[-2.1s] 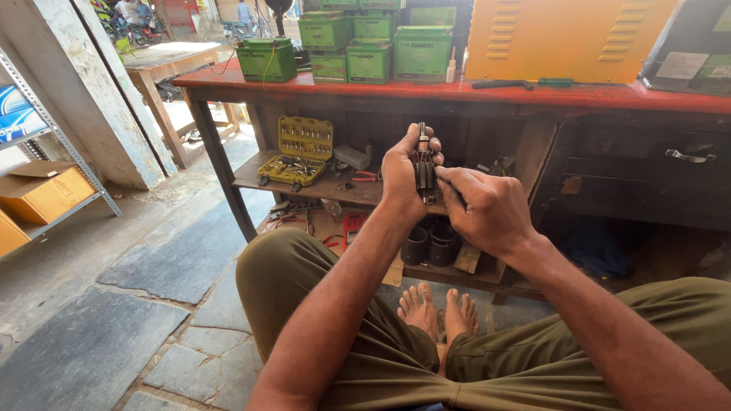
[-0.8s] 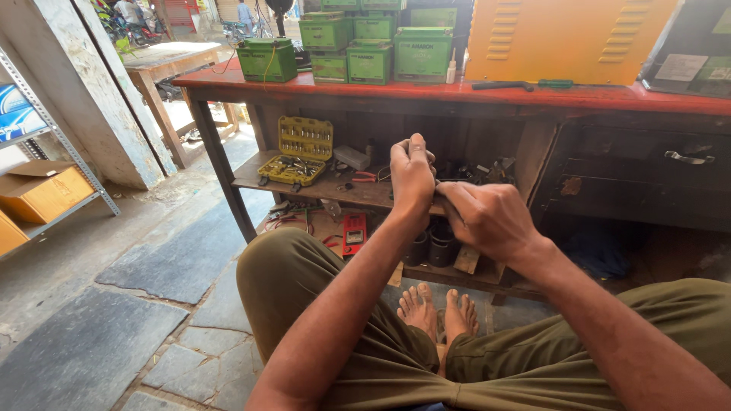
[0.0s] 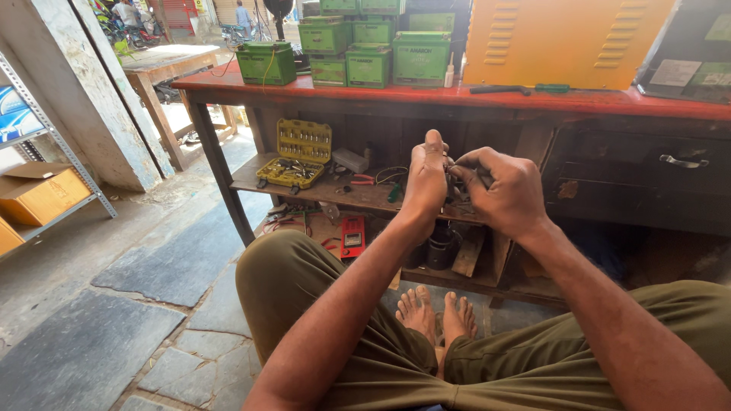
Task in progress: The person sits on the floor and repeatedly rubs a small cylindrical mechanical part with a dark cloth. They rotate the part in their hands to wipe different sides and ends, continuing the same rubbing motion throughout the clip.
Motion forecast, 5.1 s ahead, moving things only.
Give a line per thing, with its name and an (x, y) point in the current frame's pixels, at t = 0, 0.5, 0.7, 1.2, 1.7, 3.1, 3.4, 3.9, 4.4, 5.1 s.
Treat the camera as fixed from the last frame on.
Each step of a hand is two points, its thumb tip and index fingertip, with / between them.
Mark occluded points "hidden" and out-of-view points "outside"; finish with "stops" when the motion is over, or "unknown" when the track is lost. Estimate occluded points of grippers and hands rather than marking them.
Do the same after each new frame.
small cylindrical motor armature: (448, 177) (456, 178) (449, 177) (428, 176) (412, 169) (327, 141) (357, 139) (418, 173) (412, 169) (411, 168)
left hand: (430, 132)/(445, 148) (446, 136)/(452, 146) (451, 144)/(453, 150) (416, 135)/(431, 141) (391, 128)/(405, 129) (288, 120)/(297, 113) (321, 110)/(331, 103) (396, 130)/(408, 123) (371, 120)/(415, 125) (370, 121)/(414, 128)
right hand: (456, 169)/(461, 160) (462, 162)/(465, 155) (461, 165)/(465, 159) (445, 172)/(444, 165) (434, 188)/(432, 183) unknown

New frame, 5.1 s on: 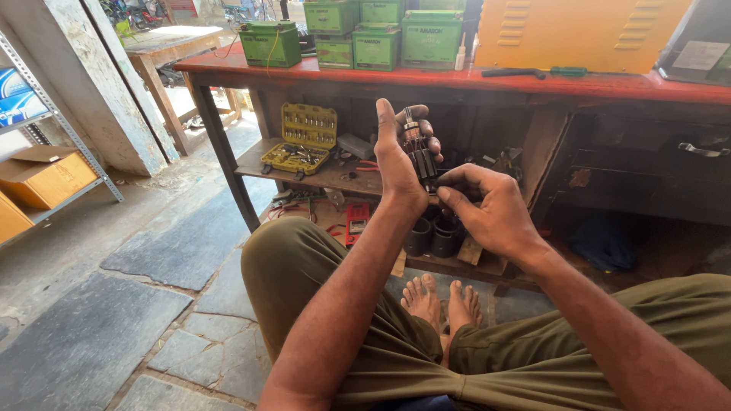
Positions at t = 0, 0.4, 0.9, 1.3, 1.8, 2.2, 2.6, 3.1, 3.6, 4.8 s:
small cylindrical motor armature: (420, 155) (421, 156) (436, 159) (455, 163) (448, 175) (426, 163) (429, 167) (418, 161) (423, 164) (449, 171)
thin copper wire: hidden hidden hidden hidden (483, 149) (469, 155) (450, 167) hidden hidden hidden
left hand: (377, 105)/(424, 112) (376, 104)/(424, 112) (410, 101)/(448, 114) (440, 109)/(476, 129) (420, 108)/(476, 134) (403, 100)/(446, 117) (420, 115)/(443, 119) (403, 109)/(424, 110) (408, 111)/(427, 112) (417, 107)/(469, 135)
right hand: (442, 193)/(438, 185) (445, 194)/(438, 191) (442, 195)/(438, 183) (479, 148)/(484, 143) (506, 133)/(510, 131) (497, 157)/(498, 155) (459, 170)/(456, 159) (448, 185)/(442, 178) (439, 201)/(434, 190) (469, 190)/(459, 184)

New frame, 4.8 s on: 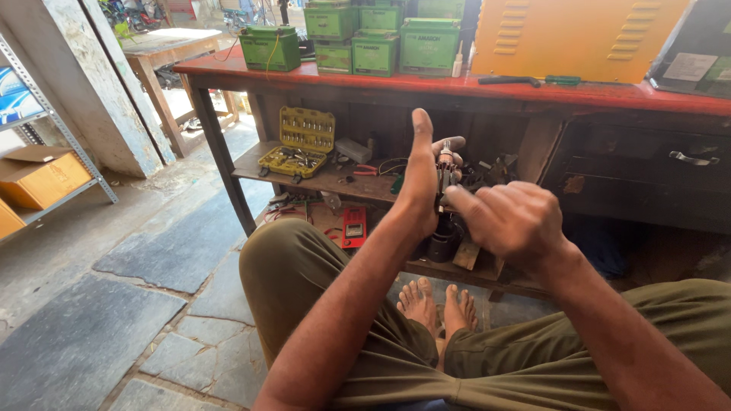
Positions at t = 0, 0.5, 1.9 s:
left hand: (416, 114)/(466, 143) (417, 116)/(468, 142) (428, 121)/(450, 116)
right hand: (465, 195)/(456, 189) (471, 176)/(473, 167) (455, 170)/(452, 160)

